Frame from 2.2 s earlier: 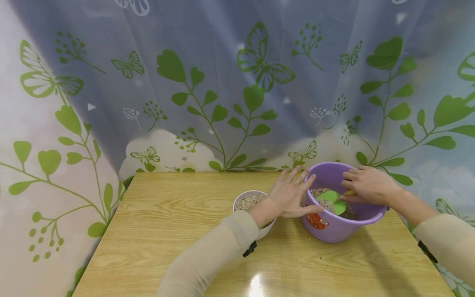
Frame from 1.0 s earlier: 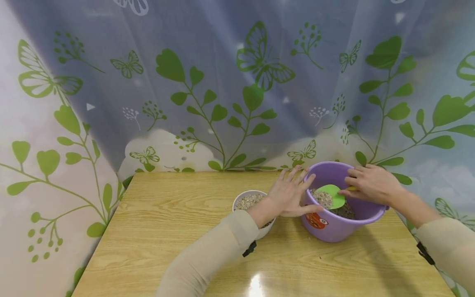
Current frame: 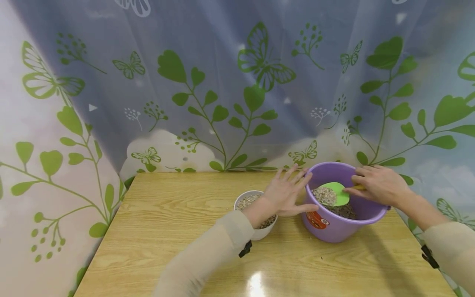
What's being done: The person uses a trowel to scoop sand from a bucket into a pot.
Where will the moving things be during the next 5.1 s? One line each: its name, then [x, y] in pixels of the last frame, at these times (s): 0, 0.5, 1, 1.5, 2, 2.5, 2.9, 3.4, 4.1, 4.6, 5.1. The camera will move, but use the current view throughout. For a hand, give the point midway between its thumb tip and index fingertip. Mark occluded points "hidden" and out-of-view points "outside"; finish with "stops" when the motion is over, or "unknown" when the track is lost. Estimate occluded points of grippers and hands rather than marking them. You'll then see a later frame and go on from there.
green trowel with yellow handle: [335, 194] [338, 192] [338, 191] [333, 190] [317, 193] [300, 197] [290, 199] [280, 199] [270, 198] [265, 197] [265, 197]
left hand: [310, 188] [301, 186] [284, 191] [265, 196] [248, 202] unknown
right hand: [346, 188] [350, 189] [349, 189] [345, 187] [330, 188] [310, 189] [300, 190] [293, 189] [282, 188] [278, 186] [277, 186]

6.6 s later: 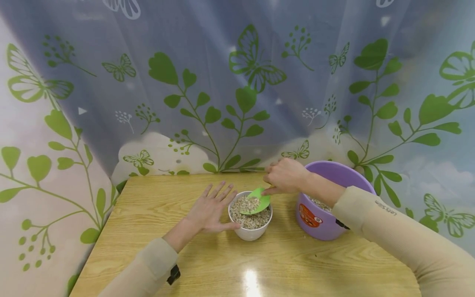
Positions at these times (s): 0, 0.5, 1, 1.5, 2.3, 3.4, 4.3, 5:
green trowel with yellow handle: [258, 200] [260, 199] [267, 198] [272, 198] [280, 194] [305, 187] [333, 182] [331, 195]
right hand: [268, 188] [271, 187] [276, 186] [276, 183] [284, 180] [321, 183] [347, 180] [339, 186]

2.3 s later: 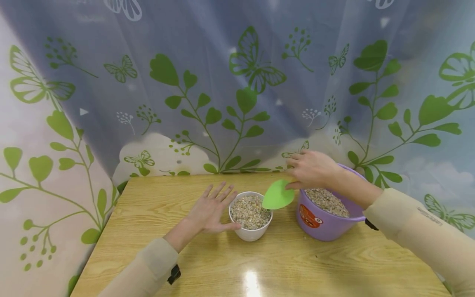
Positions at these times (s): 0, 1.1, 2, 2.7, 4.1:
green trowel with yellow handle: [281, 194] [305, 188] [333, 183] [332, 195] [328, 198]
left hand: [238, 204] [252, 201] [292, 192] [302, 192] [306, 188]
right hand: [285, 180] [321, 183] [347, 180] [340, 187] [333, 185]

